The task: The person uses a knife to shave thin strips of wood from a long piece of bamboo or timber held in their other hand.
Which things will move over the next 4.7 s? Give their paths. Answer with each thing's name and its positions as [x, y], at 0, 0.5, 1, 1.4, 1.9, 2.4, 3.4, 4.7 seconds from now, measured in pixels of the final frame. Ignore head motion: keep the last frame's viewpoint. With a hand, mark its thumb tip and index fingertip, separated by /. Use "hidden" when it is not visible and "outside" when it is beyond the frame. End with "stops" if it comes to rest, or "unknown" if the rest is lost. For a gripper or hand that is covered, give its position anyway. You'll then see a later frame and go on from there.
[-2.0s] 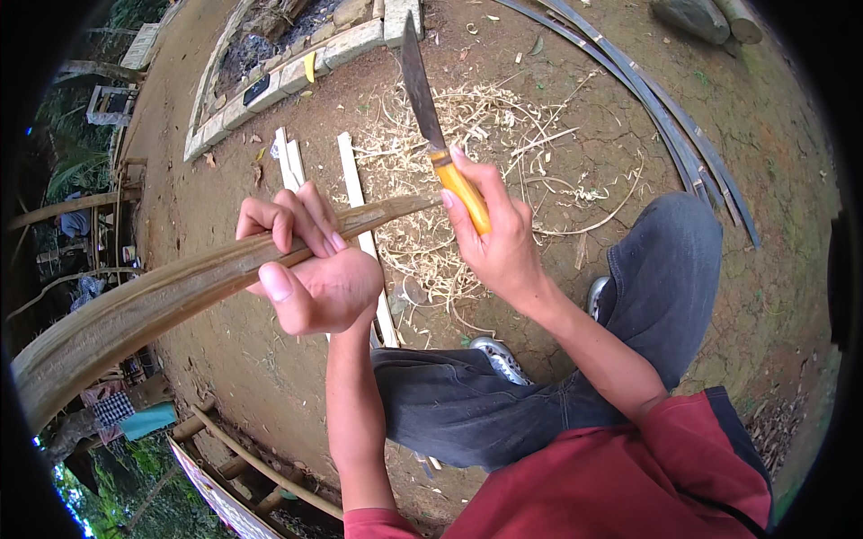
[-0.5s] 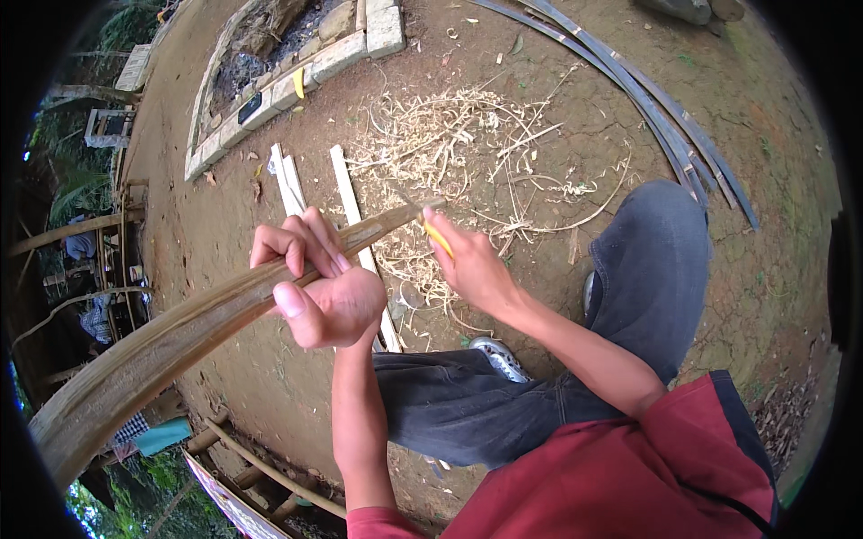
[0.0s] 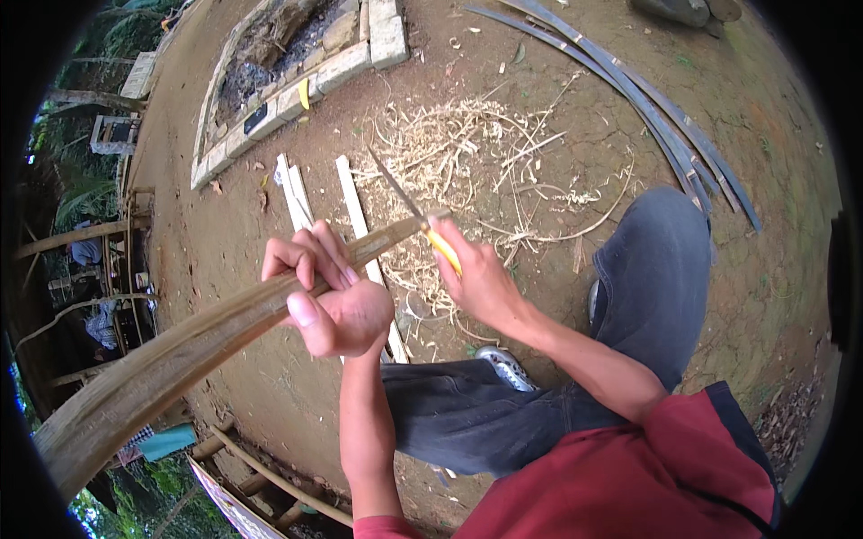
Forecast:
long bamboo strip: [254, 307] [255, 303] [255, 311] [252, 308] [239, 299] [236, 285] [235, 289] [228, 284]
knife with yellow handle: [422, 221] [426, 209] [434, 230] [438, 235] [437, 239] [428, 220] [414, 194] [424, 198]
left hand: [293, 290]/[309, 279] [286, 293]/[308, 278] [293, 294]/[313, 281] [288, 296]/[305, 277] [253, 290]/[288, 271] [254, 275]/[286, 262] stops
right hand: [439, 257]/[432, 228] [435, 249]/[428, 217] [456, 254]/[445, 234] [450, 256]/[442, 229] [455, 274]/[452, 251] [447, 261]/[448, 239] [430, 232]/[436, 205] [443, 236]/[444, 210]

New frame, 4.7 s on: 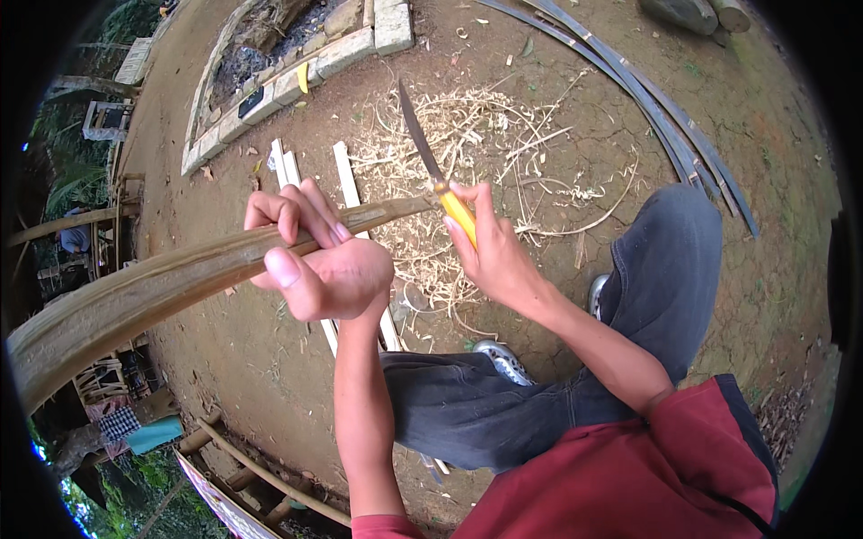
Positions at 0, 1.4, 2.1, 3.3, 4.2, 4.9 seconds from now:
long bamboo strip: [229, 257] [222, 244] [224, 239] [211, 234] stops
knife with yellow handle: [438, 181] [449, 218] [457, 170] [437, 186] [452, 188] [465, 199]
left hand: [268, 248]/[298, 237] [264, 225]/[293, 222] [252, 226]/[289, 219] [251, 207]/[278, 208] [251, 212]/[280, 215] [264, 200]/[287, 208]
right hand: [456, 222]/[459, 195] [465, 244]/[472, 226] [467, 220]/[471, 200] [454, 218]/[457, 206] [471, 223]/[477, 217] [479, 227]/[478, 210]

